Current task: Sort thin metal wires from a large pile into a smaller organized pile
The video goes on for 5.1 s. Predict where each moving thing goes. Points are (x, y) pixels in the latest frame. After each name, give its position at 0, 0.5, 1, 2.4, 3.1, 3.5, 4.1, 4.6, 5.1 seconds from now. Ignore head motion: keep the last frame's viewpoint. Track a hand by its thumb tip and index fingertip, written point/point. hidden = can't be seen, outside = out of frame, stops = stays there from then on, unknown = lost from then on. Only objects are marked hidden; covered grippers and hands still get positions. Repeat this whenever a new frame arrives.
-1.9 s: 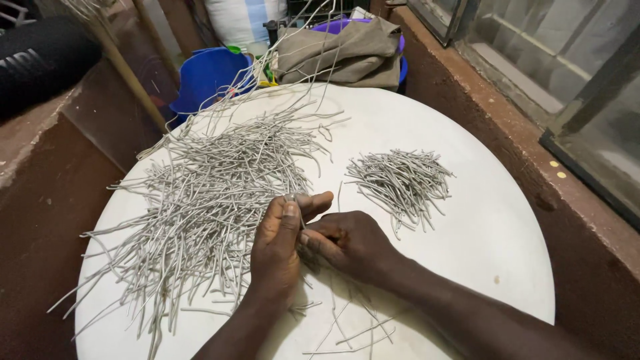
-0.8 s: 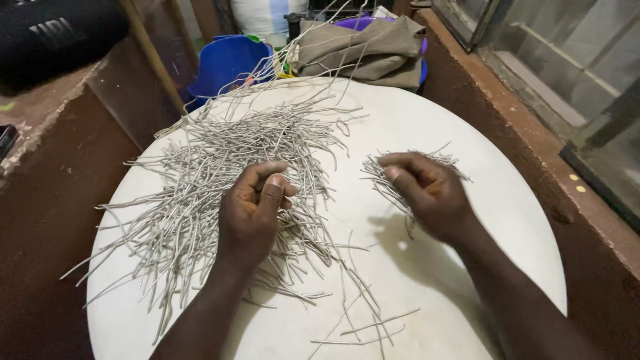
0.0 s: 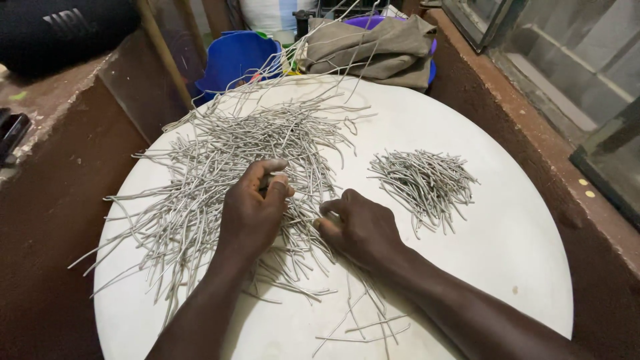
thin grey metal wire: (322, 212) (343, 209) (339, 205) (346, 217) (338, 231) (341, 201) (347, 210) (351, 241) (341, 236)
left hand: (279, 178)/(285, 166) (295, 189)/(304, 179) (327, 206)/(329, 203) (325, 233)/(336, 230) (314, 245)/(323, 241) (328, 200)/(338, 206) (343, 213)/(344, 213) (340, 270)/(335, 267) (331, 234)/(324, 237)
right hand: (316, 220)/(324, 214) (357, 218)/(360, 213) (358, 209)/(350, 201) (350, 227)/(379, 243) (339, 233)/(356, 260) (342, 205)/(336, 231) (359, 211)/(350, 227) (353, 260)/(370, 278) (348, 234)/(354, 251)

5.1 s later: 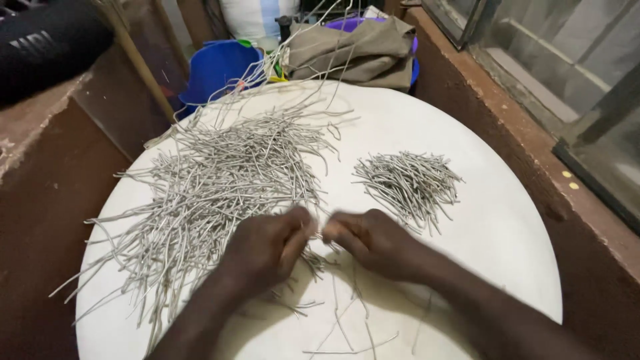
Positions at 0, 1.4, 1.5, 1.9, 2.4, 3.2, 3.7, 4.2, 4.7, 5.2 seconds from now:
thin grey metal wire: (319, 232) (418, 137) (410, 147) hidden hidden hidden hidden hidden hidden hidden
thin grey metal wire: hidden (362, 217) (362, 217) (362, 217) (362, 217) (362, 217) (362, 217) (342, 214) (342, 216) (335, 205)
left hand: (309, 231)/(303, 235) (297, 190)/(302, 179) (292, 189)/(300, 180) (333, 243)/(340, 233) (360, 281)/(364, 277) (332, 231)/(335, 209) (308, 222)/(324, 208) (296, 197)/(303, 186) (326, 236)/(330, 226) (314, 211)/(313, 211)
right hand: (325, 230)/(333, 246) (422, 140)/(423, 144) (412, 152)/(413, 150) (406, 147)/(411, 143) (384, 156)/(385, 156) (420, 166)/(426, 167) (398, 168)/(399, 168) (358, 256)/(360, 246) (357, 246)/(360, 252) (358, 200)/(361, 213)

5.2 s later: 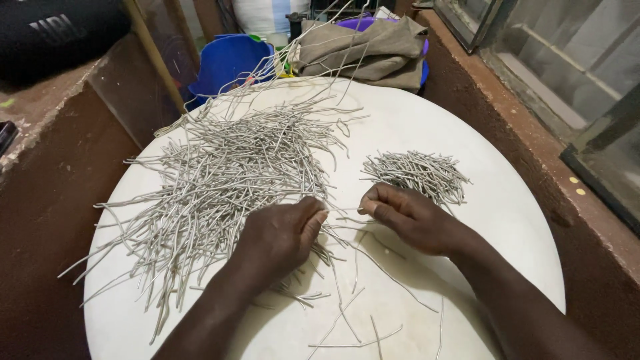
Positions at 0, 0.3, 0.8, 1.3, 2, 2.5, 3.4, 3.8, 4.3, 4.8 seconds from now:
thin grey metal wire: (345, 209) (350, 209) (360, 204) (337, 217) (338, 215) (339, 208) (336, 207) (403, 160) (420, 162) hidden
left hand: (324, 214)/(322, 214) (326, 223)/(332, 224) (363, 229)/(361, 242) (314, 229)/(325, 210) (305, 222)/(318, 217) (284, 207)/(298, 197) (332, 228)/(327, 231) (327, 217)/(330, 211) (282, 189)/(291, 184) (261, 180)/(273, 170)
right hand: (367, 204)/(369, 217) (365, 202)/(367, 203) (367, 192)/(357, 200) (358, 221)/(346, 222) (356, 223)/(348, 223) (347, 227)/(337, 219) (337, 212)/(321, 207) (401, 157)/(396, 159) (411, 164)/(417, 155) (321, 229)/(324, 223)

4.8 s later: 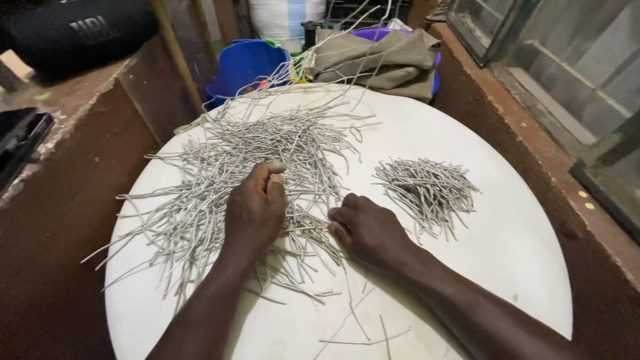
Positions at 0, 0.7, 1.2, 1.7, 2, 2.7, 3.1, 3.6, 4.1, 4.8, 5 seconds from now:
thin grey metal wire: hidden (346, 212) (347, 218) (341, 225) (344, 227) (347, 212) (351, 207) (348, 197) (351, 204) stops
left hand: (275, 179)/(286, 171) (296, 188)/(305, 184) (324, 219)/(327, 220) (332, 232)/(327, 232) (332, 238)/(328, 230) (347, 216)/(335, 216) (344, 213)/(338, 220) (334, 202)/(332, 204) (342, 207)/(339, 212) (337, 219)/(338, 208) (338, 221)/(342, 208)
right hand: (330, 230)/(332, 224) (360, 223)/(359, 218) (363, 235)/(360, 227) (347, 242)/(355, 239) (352, 242)/(359, 238) (357, 215)/(357, 215) (365, 206)/(352, 197) (367, 204)/(354, 218) (372, 196)/(361, 221) (372, 200)/(363, 209) (368, 201)/(358, 199)

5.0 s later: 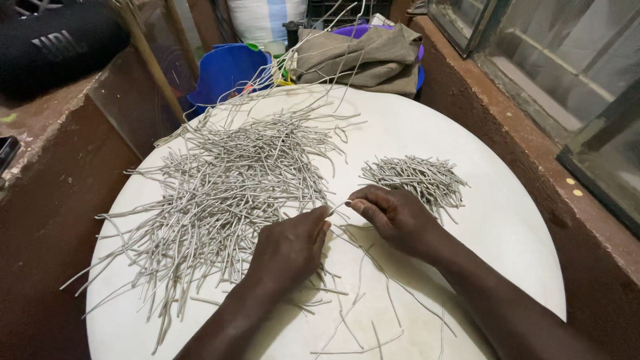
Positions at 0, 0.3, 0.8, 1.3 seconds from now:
right hand: (354, 204)/(344, 202) (358, 205)/(357, 208) (355, 205)/(347, 202) (364, 188)/(358, 229)

